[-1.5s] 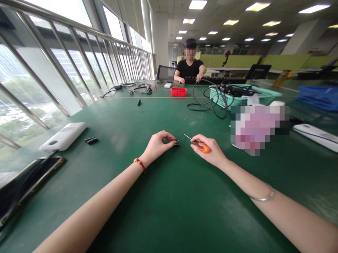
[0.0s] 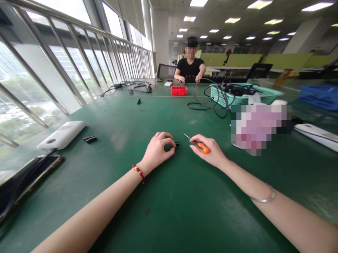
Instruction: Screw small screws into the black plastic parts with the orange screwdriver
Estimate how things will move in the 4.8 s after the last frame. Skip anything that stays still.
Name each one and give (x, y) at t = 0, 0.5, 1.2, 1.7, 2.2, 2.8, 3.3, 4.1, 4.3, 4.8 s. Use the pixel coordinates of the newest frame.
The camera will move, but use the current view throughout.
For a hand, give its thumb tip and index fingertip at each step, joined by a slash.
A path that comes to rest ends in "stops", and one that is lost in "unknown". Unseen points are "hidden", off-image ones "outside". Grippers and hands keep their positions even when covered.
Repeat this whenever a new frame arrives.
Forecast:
small black plastic part: (175, 146) (174, 146) (100, 151) (100, 150) stops
left hand: (173, 148)/(174, 149) (175, 148)/(176, 150) (102, 153)/(99, 154) (102, 154)/(99, 154) (100, 154)/(95, 154) (100, 151)/(98, 154) (92, 147)/(92, 149) (93, 148)/(95, 148) (94, 147)/(95, 146) (95, 149)/(98, 147)

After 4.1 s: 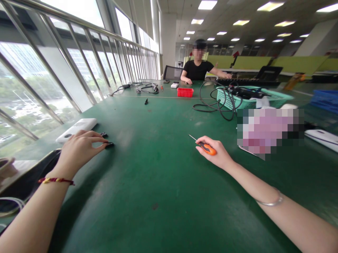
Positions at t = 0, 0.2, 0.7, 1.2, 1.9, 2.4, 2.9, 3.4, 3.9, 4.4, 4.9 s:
orange screwdriver: (205, 146) (205, 146) (205, 146) (205, 146) (205, 146) (199, 147) (198, 147) (197, 146) (197, 148) (220, 120) (197, 126)
small black plastic part: (109, 145) (109, 145) (109, 145) (109, 146) (113, 145) (188, 149) stops
left hand: (105, 144)/(106, 143) (106, 142)/(107, 142) (107, 144)/(108, 143) (107, 143)/(106, 142) (115, 146)/(114, 145) (186, 150)/(188, 150) (186, 151)/(188, 151) (185, 151)/(185, 150) (185, 151)/(186, 150) (183, 152)/(182, 149) (182, 152)/(182, 151)
right hand: (197, 149)/(197, 146) (197, 149)/(197, 146) (197, 149)/(197, 146) (197, 149)/(197, 146) (197, 149)/(197, 146) (192, 151)/(191, 148) (192, 151)/(190, 150) (191, 150)/(189, 149) (192, 152)/(190, 151) (211, 118)/(220, 119) (192, 120)/(201, 116)

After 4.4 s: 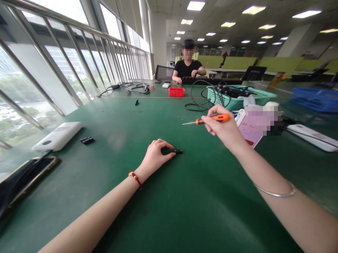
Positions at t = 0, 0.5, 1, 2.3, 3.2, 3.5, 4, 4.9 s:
orange screwdriver: (208, 120) (186, 127) (185, 129) (183, 130) (184, 131) (182, 131) (183, 132) (182, 134)
right hand: (199, 118)/(207, 119) (180, 120)/(189, 116) (179, 124)/(187, 120) (177, 124)/(181, 121) (174, 124)/(182, 127) (172, 127)/(181, 126) (172, 124)/(180, 128) (168, 128)/(179, 130)

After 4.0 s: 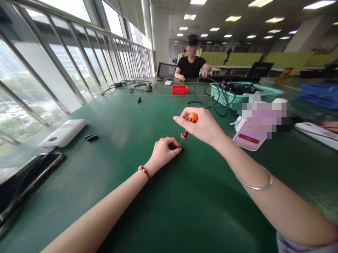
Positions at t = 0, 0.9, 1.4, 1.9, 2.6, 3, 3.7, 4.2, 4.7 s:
small black plastic part: (180, 148) (179, 148) (179, 148) (179, 148) (174, 144) stops
left hand: (181, 149)/(178, 150) (179, 150)/(178, 150) (179, 150)/(179, 149) (179, 150)/(179, 150) (175, 146)/(175, 145) (174, 146)/(175, 142) (165, 146)/(166, 135) (174, 147)/(174, 146) (174, 147)/(174, 146)

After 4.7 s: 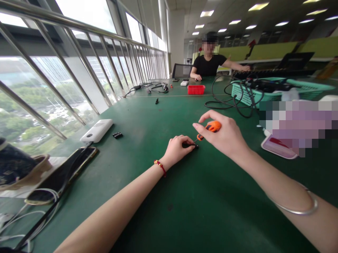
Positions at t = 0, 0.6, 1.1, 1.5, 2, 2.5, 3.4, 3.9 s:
orange screwdriver: (205, 133) (205, 132) (206, 158) (205, 152) (218, 124) (214, 126) stops
right hand: (196, 126)/(202, 126) (198, 128)/(200, 126) (194, 136)/(199, 138) (210, 156)/(212, 156) (215, 116)/(221, 118) (212, 120)/(217, 122) stops

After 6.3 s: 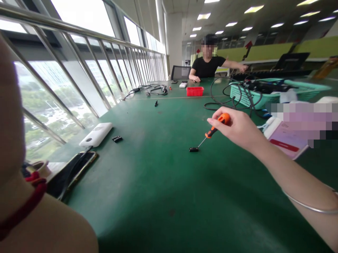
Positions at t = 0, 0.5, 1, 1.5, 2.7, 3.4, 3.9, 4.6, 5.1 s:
orange screwdriver: (214, 129) (214, 131) (215, 132) (224, 141) (228, 142) (228, 144) (225, 140) (218, 130) (226, 144)
right hand: (209, 122)/(215, 125) (207, 122)/(214, 124) (208, 121)/(214, 126) (216, 136)/(221, 136) (224, 136)/(231, 140) (223, 137)/(230, 142) (219, 134)/(224, 132) (209, 127)/(218, 122) (223, 146)/(221, 145)

